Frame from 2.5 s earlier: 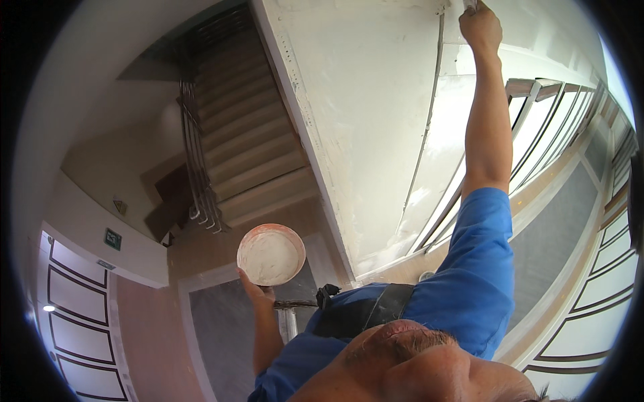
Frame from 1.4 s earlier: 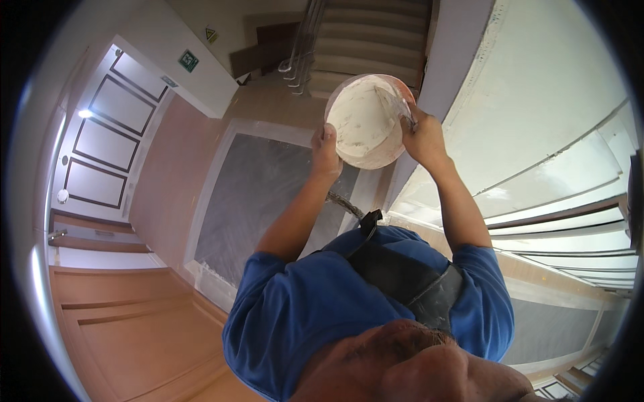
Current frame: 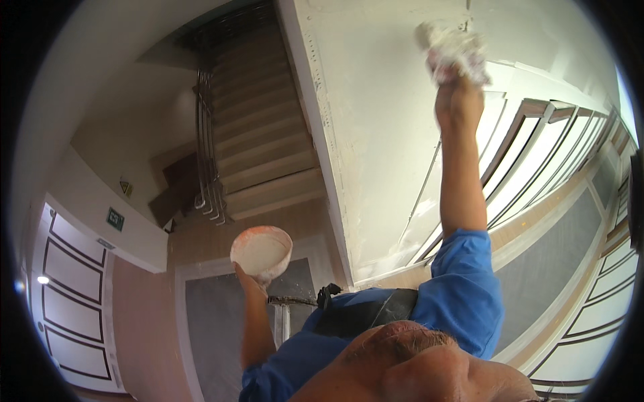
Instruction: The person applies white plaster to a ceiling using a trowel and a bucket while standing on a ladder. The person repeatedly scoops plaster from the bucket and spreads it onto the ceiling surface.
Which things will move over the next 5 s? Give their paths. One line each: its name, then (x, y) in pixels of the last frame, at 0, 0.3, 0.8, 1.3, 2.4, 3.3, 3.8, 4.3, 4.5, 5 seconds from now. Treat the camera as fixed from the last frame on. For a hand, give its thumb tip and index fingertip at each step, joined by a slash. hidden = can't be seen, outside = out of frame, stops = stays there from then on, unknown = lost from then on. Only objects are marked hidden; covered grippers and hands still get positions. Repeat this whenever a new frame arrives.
orange plaster bucket: (262, 253) (275, 259) (276, 257) (275, 262) (274, 262) (274, 260) (276, 260) (271, 262) stops
plaster-covered hand trowel: (453, 53) (490, 4) (443, 10) outside outside outside outside outside outside outside
right hand: (455, 65)/(456, 51) (477, 5)/outside (440, 32)/(442, 11) (490, 6)/outside outside (478, 9)/outside (494, 4)/outside outside (484, 7)/(485, 1) (500, 6)/(503, 2)

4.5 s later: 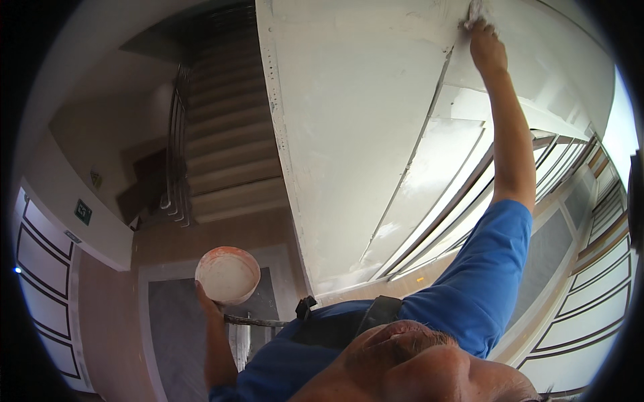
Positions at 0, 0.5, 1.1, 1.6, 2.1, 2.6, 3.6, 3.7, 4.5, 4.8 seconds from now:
plaster-covered hand trowel: (478, 14) (501, 23) (446, 5) (476, 10) (461, 53) (462, 15) hidden hidden (493, 49) (471, 47)
right hand: (477, 30)/(479, 24) (494, 31)/(499, 27) (449, 26)/(446, 8) (484, 8)/outside (477, 74)/(471, 56) (472, 11)/outside (474, 15)/(474, 11) (468, 11)/(468, 8) (498, 49)/(493, 46) (465, 50)/(470, 49)

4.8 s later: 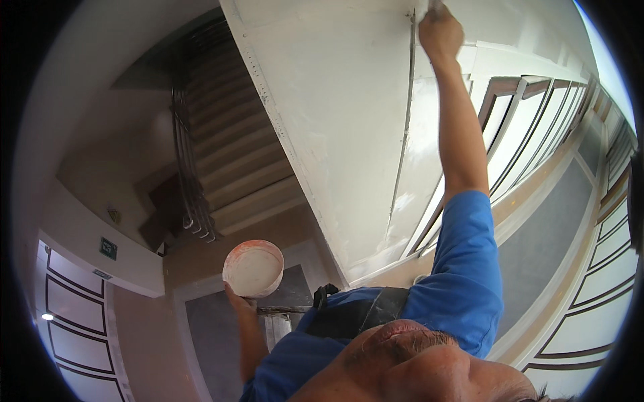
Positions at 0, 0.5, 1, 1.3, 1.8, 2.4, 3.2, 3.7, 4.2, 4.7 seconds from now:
orange plaster bucket: (254, 269) (253, 261) (264, 246) (270, 243) (260, 265) (261, 283) (254, 273) (257, 268) (256, 267) (221, 274)
plaster-covered hand trowel: (434, 6) (379, 21) (329, 77) (269, 227) (264, 279) (264, 295) (262, 285) (267, 280) (256, 279) (211, 270)
left hand: (223, 283)/(232, 272) (221, 275)/(232, 263) (235, 261)/(247, 250) (237, 261)/(251, 250) (218, 280)/(233, 272) (221, 291)/(233, 284) (225, 297)/(233, 287) (229, 291)/(240, 284) (221, 285)/(239, 276) (187, 292)/(201, 282)
right hand: (428, 9)/(434, 8) (379, 37)/(384, 24) (332, 90)/(330, 78) (280, 229)/(273, 222) (387, 252)/(391, 247) (406, 298)/(410, 295) (319, 322)/(306, 305) (308, 284)/(304, 274) (267, 279)/(253, 279) (220, 272)/(206, 271)

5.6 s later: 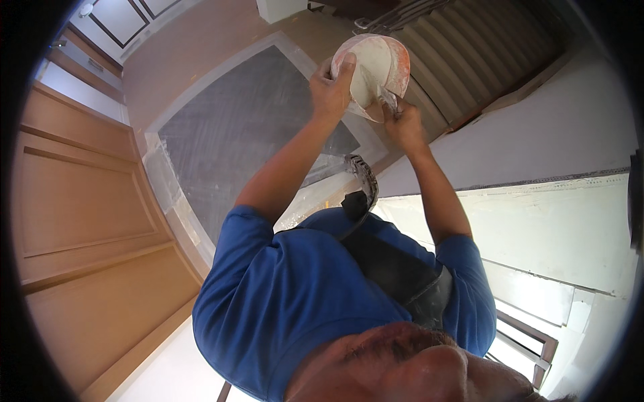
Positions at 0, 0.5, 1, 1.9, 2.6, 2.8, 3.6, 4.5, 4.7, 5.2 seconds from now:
orange plaster bucket: (371, 76) (359, 68) (384, 105) (404, 180) stops
plaster-covered hand trowel: (387, 98) (398, 96) (507, 94) hidden hidden hidden hidden hidden hidden hidden
left hand: (352, 60)/(348, 62) (337, 56)/(329, 61) (344, 82)/(358, 88) (402, 149)/(394, 154) (402, 151)/(396, 154) (403, 151)/(397, 152) (400, 151)/(395, 151) stops
right hand: (387, 104)/(385, 96) (396, 105)/(398, 97) (515, 110)/(515, 94) unknown

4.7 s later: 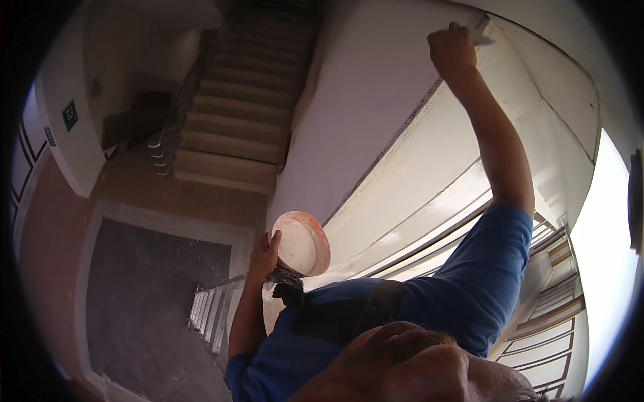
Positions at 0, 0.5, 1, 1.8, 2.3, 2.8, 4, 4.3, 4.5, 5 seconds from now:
orange plaster bucket: (299, 244) (298, 244) (299, 244) (298, 244) (298, 244) (298, 243) (257, 214) (263, 227) (257, 224) (236, 210)
plaster-covered hand trowel: (480, 38) (480, 53) (488, 23) (458, 66) (460, 54) (445, 68) (257, 211) (249, 245) (263, 253) (238, 199)
left hand: (278, 232)/(273, 234) (277, 233)/(270, 231) (278, 234)/(271, 234) (275, 234)/(272, 233) (275, 234)/(270, 231) (277, 233)/(271, 233) (227, 237)/(228, 224) (221, 227)/(228, 224) (215, 222)/(219, 221) (215, 221)/(205, 212)
right hand: (437, 45)/(441, 47) (441, 55)/(442, 56) (449, 25)/(453, 24) (462, 81)/(455, 81) (427, 57)/(428, 58) (432, 81)/(430, 81) (263, 215)/(249, 209) (275, 243)/(256, 248) (280, 243)/(262, 249) (256, 207)/(244, 197)

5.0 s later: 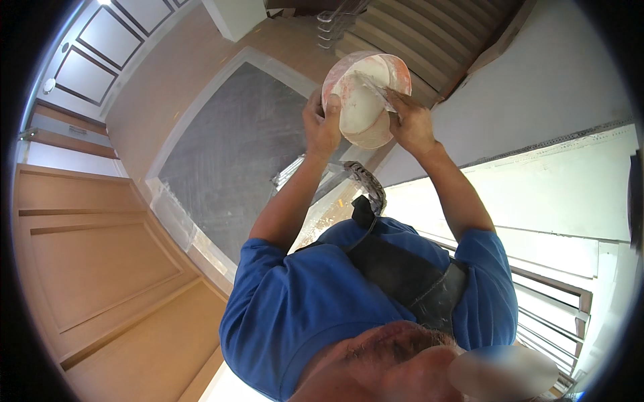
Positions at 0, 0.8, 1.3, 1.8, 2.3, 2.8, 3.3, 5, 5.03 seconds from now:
orange plaster bucket: (366, 97) (348, 83) (354, 90) (331, 86) (412, 153) (412, 168) stops
plaster-covered hand trowel: (376, 91) (377, 82) (367, 118) (410, 102) (596, 117) (614, 145) hidden (583, 151) (573, 154)
left hand: (338, 95)/(336, 85) (326, 99)/(315, 76) (330, 109)/(314, 86) (300, 105)/(299, 94) (382, 127)/(387, 130) (396, 139)/(393, 146) stops
right hand: (390, 108)/(383, 92) (397, 94)/(384, 78) (367, 124)/(362, 122) (432, 111)/(424, 93) (596, 141)/(591, 123) (605, 152)/(607, 147) (598, 119)/(599, 120) (551, 136)/(554, 138) (540, 140)/(542, 141)

